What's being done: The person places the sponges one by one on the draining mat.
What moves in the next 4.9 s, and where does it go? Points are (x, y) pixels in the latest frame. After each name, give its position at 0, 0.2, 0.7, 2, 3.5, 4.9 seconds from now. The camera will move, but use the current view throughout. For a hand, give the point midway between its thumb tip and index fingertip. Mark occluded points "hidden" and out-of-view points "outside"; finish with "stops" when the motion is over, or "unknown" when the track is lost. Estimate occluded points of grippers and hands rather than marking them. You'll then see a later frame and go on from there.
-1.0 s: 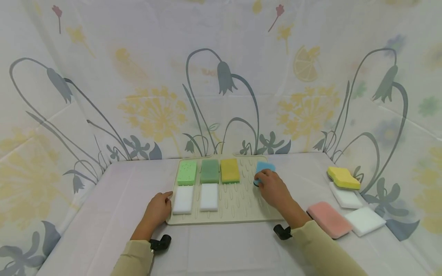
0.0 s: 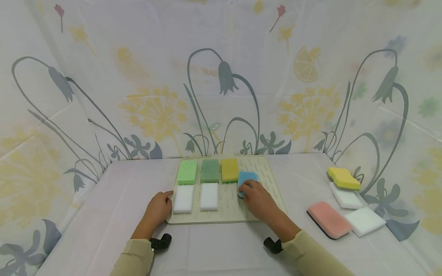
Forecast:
blue sponge: (247, 185) (244, 187) (242, 188) (232, 195) stops
right hand: (242, 193) (240, 196) (238, 198) (228, 204) (251, 201) (296, 203)

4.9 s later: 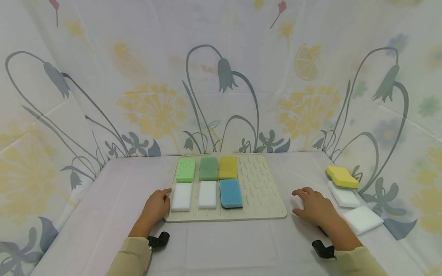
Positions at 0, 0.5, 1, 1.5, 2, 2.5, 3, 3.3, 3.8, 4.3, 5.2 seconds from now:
pink sponge: (328, 219) (328, 219) (326, 218) (323, 216) (312, 206) (300, 197) (289, 187) (282, 183) (273, 176) (265, 171) (253, 167)
right hand: (294, 202) (307, 206) (312, 208) (310, 205) (301, 195) (290, 184) (282, 175) (276, 171) (267, 164) (260, 160) (247, 156)

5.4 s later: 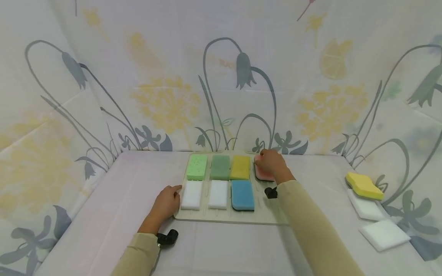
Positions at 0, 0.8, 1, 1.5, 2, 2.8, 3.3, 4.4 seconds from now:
right hand: (260, 156) (258, 159) (257, 157) (261, 155) (268, 159) (288, 164) (305, 168) (342, 177)

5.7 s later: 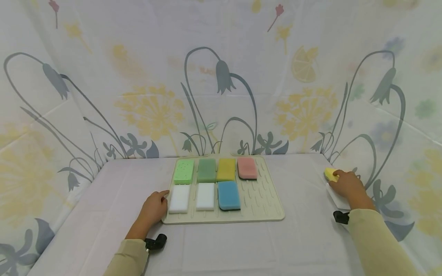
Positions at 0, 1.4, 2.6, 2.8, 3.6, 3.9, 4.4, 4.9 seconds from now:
yellow sponge with curved sides: (339, 179) (319, 174) (292, 183) (287, 184) (272, 189) (266, 189) (259, 190) (254, 191)
right hand: (335, 178) (315, 176) (289, 186) (286, 187) (271, 193) (266, 193) (258, 194) (252, 195)

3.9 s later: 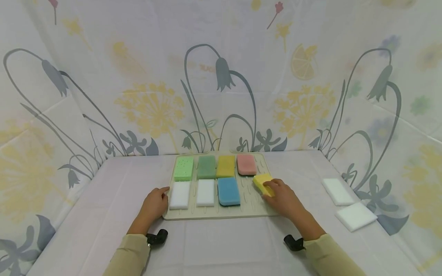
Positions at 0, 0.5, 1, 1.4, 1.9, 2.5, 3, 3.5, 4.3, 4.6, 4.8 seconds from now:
yellow sponge with curved sides: (265, 185) (258, 186) (253, 187) (252, 189) stops
right hand: (265, 190) (258, 190) (252, 191) (251, 195) (251, 194) (250, 195) (254, 192) (268, 187) (289, 183) (297, 183) (302, 183)

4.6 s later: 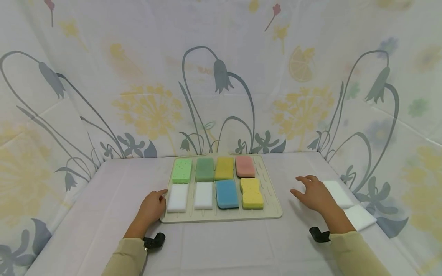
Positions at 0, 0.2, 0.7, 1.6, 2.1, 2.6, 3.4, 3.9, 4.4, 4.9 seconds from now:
white sponge: (337, 194) (337, 194) (337, 194) (337, 194) (336, 192) (334, 191) (321, 184) (313, 180) (303, 176) (291, 172)
right hand: (295, 185) (300, 185) (313, 185) (330, 191) (332, 192) (331, 190) (320, 184) (311, 180) (300, 177) (289, 172)

